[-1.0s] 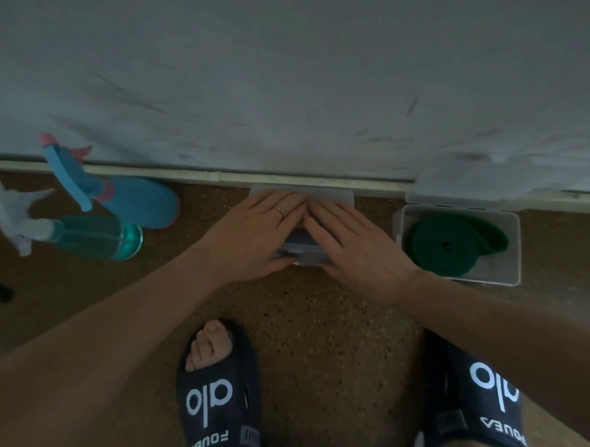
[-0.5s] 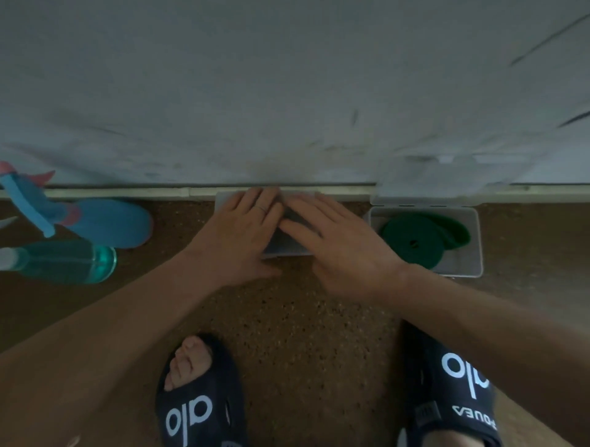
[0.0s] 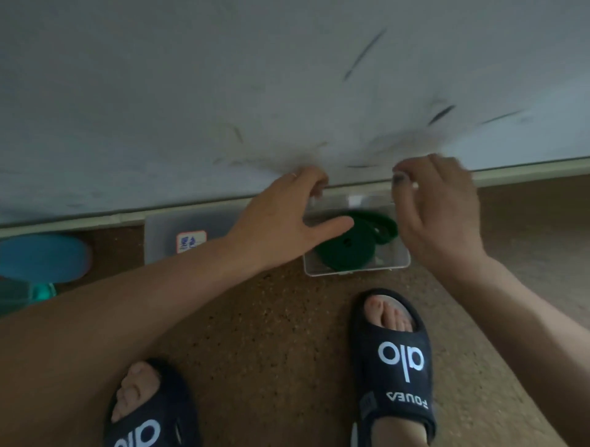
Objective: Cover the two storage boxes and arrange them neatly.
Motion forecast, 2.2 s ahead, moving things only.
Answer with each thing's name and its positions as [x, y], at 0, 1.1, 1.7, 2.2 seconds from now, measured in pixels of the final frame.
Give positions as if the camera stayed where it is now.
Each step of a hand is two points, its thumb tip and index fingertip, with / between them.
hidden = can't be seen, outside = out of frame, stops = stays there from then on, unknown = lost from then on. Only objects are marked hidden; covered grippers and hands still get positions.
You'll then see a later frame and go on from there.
translucent storage box with green roll: [356, 232] [321, 231] stops
left hand: [353, 222]/[332, 180] [306, 262]/[313, 211] [307, 266]/[304, 214] [310, 266]/[309, 220]
right hand: [401, 175]/[398, 176] [326, 244]/[345, 192] [322, 265]/[337, 195] [348, 257]/[337, 192]

